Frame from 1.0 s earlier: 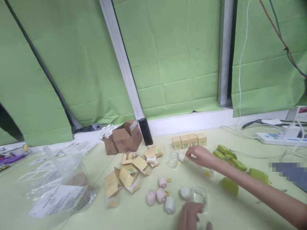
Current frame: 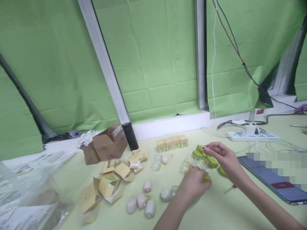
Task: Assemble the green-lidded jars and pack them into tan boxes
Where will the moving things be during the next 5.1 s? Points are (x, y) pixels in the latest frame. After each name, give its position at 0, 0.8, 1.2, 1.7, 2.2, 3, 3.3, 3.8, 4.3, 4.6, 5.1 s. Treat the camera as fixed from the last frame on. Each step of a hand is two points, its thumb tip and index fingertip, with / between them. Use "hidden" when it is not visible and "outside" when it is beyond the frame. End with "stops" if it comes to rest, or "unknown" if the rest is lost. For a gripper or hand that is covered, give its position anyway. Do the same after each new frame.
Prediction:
green plastic case: (206, 179) (190, 178) (193, 181) (192, 187) (188, 183) (148, 173) (173, 175) (178, 191) (178, 193) (179, 199) hidden
small white rounded jar: (166, 194) (166, 194) (166, 194) (166, 194) (164, 188) (161, 179) (178, 171) (182, 186) (182, 188) (182, 195) (182, 197)
left hand: (212, 179)/(213, 177) (185, 176)/(193, 175) (190, 180)/(192, 184) (192, 187)/(186, 186) (174, 173)/(179, 165) (143, 174)/(144, 166) (172, 176)/(172, 164) (175, 179)/(181, 174) (177, 186)/(180, 183) (179, 190)/(180, 188) (179, 191)/(179, 190)
right hand: (206, 149)/(207, 148) (193, 180)/(191, 183) (194, 178)/(195, 186) (193, 198)/(185, 175) (190, 189)/(180, 175) (162, 185)/(156, 177) (181, 178)/(175, 165) (186, 191)/(176, 181) (183, 195)/(174, 184) (183, 202)/(171, 189) (184, 204)/(173, 190)

